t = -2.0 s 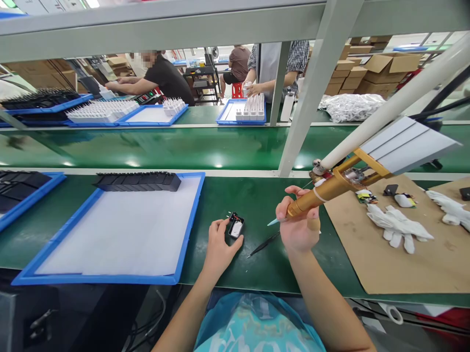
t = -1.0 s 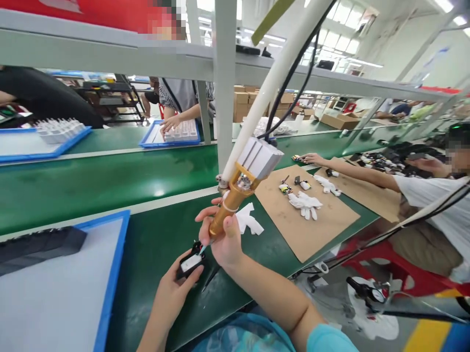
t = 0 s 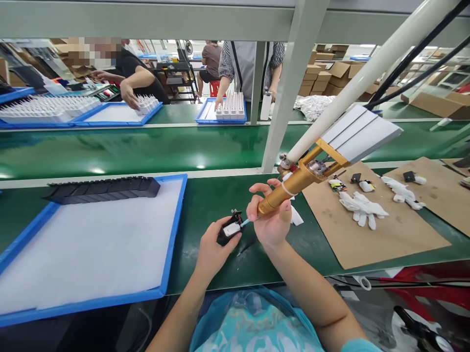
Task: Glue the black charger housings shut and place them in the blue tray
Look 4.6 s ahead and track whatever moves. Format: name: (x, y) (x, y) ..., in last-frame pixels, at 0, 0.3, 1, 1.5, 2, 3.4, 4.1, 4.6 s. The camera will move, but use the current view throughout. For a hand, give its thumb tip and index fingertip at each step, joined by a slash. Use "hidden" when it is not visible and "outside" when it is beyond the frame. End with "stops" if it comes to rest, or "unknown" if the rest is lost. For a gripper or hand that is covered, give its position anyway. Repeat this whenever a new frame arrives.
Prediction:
black charger housing: (231, 230) (236, 230) (238, 227) (224, 223) (224, 220) (227, 230) stops
left hand: (238, 233)/(233, 219) (243, 233)/(239, 218) (245, 232)/(240, 216) (231, 226)/(227, 211) (228, 222)/(232, 214) (232, 225)/(237, 216) (231, 223)/(232, 213) (233, 223)/(235, 217)
right hand: (288, 199)/(270, 185) (282, 198)/(265, 185) (285, 199)/(264, 183) (294, 194)/(276, 180) (296, 197)/(281, 184) stops

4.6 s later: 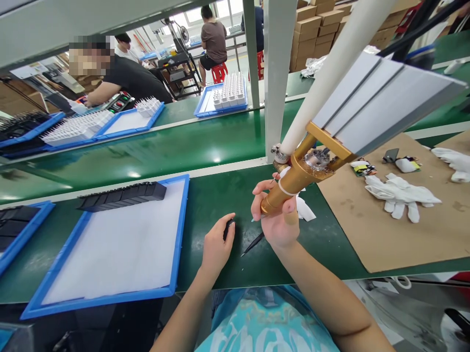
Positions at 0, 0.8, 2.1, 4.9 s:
gold glue dispenser gun: (297, 177) (299, 175) (303, 174) (345, 108)
black charger housing: (228, 228) (226, 228) (182, 225) (161, 189)
left hand: (233, 224)/(235, 216) (226, 217)/(223, 207) (180, 219)/(177, 207) (259, 239)/(256, 235)

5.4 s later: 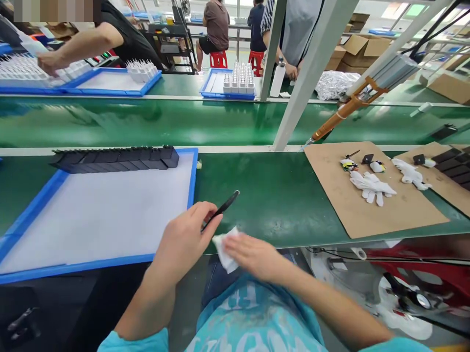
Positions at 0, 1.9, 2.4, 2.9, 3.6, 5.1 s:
black charger housing: hidden (307, 77) (307, 77) (307, 77) (307, 77) (234, 123)
white wiping cloth: (227, 249) (242, 205) stops
right hand: (241, 253)/(227, 244) (235, 170)/(232, 167) (240, 159)/(238, 159) outside outside unknown

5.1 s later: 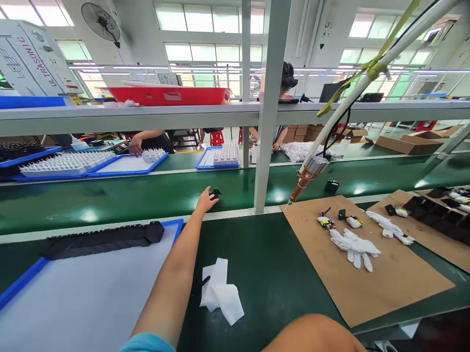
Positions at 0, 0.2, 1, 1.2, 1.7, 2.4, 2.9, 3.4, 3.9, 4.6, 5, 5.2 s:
gold glue dispenser gun: (303, 181) (303, 181) (303, 181) (303, 181) (303, 181) (299, 182) (275, 250) (258, 244) (259, 243) (244, 248) (248, 247) (254, 244)
black charger housing: (214, 195) (209, 194) (211, 311) (220, 303) (226, 307) (229, 316) (232, 305) (232, 307) (230, 308) (237, 309) (237, 303) (228, 305)
white wiping cloth: (221, 291) (221, 291) (255, 237) (280, 245) (294, 289) (248, 254) stops
left hand: (218, 198)/(213, 189) (212, 196)/(210, 187) (215, 312)/(215, 279) (224, 304)/(223, 274) (233, 315)/(232, 277) (227, 320)/(228, 293) (231, 307)/(227, 285) (233, 309)/(228, 290) (232, 309)/(228, 291) (239, 307)/(231, 289) (237, 305)/(231, 288) (230, 308)/(227, 291)

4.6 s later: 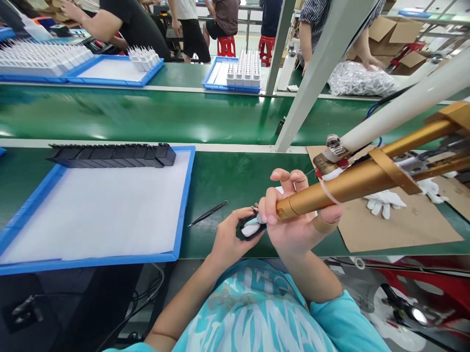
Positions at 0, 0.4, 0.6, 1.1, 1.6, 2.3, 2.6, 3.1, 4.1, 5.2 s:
gold glue dispenser gun: (352, 182) (348, 181) (350, 178) (365, 174) (373, 175) (375, 173) (371, 174) (369, 172) (370, 168) (388, 165)
black charger housing: (250, 227) (249, 223) (240, 223) (244, 213) (243, 218) (243, 222) (247, 223) (236, 221) (145, 188) (147, 189)
black charger housing: (281, 127) (281, 127) (281, 127) (281, 127) (281, 127) (281, 127) (281, 127) (281, 127) (281, 127) (267, 229)
left hand: (259, 230)/(252, 216) (257, 228)/(252, 214) (247, 228)/(245, 215) (251, 219)/(256, 207) (240, 223)/(251, 214) (247, 222)/(251, 212) (251, 225)/(250, 213) (232, 203)/(245, 203) (165, 162)/(142, 145) (242, 236)/(263, 210)
right hand: (344, 208)/(296, 181) (354, 208)/(298, 178) (359, 204)/(302, 174) (364, 195)/(318, 173) (366, 196)/(324, 173) (368, 196)/(326, 173) (371, 195)/(329, 173) (371, 192)/(333, 171) (364, 188)/(327, 169) (364, 188)/(330, 160)

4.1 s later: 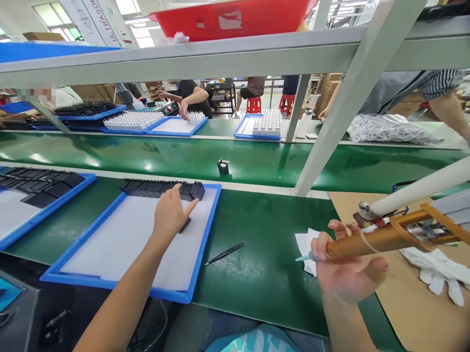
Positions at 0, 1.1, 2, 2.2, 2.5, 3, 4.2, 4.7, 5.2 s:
gold glue dispenser gun: (382, 239) (386, 235) (378, 241) (374, 242) (378, 243) (377, 247) (377, 238) (381, 233) (385, 236)
black charger housing: (223, 168) (267, 276) (265, 269) (266, 270) (267, 272) (265, 272) (267, 264) (271, 260) (273, 265)
left hand: (198, 198)/(185, 184) (258, 288)/(283, 260) (269, 277)/(266, 260) (272, 277)/(269, 260) (273, 282)/(270, 265) (272, 280)/(270, 263) (271, 273)/(271, 253) (270, 261)/(282, 251) (275, 267)/(285, 254)
right hand: (391, 256)/(347, 227) (390, 257)/(349, 217) (368, 265)/(325, 236) (365, 266)/(325, 235) (365, 266)/(326, 241) (364, 265)/(325, 234) (377, 262)/(328, 230) (384, 254)/(345, 227) (390, 258)/(352, 232)

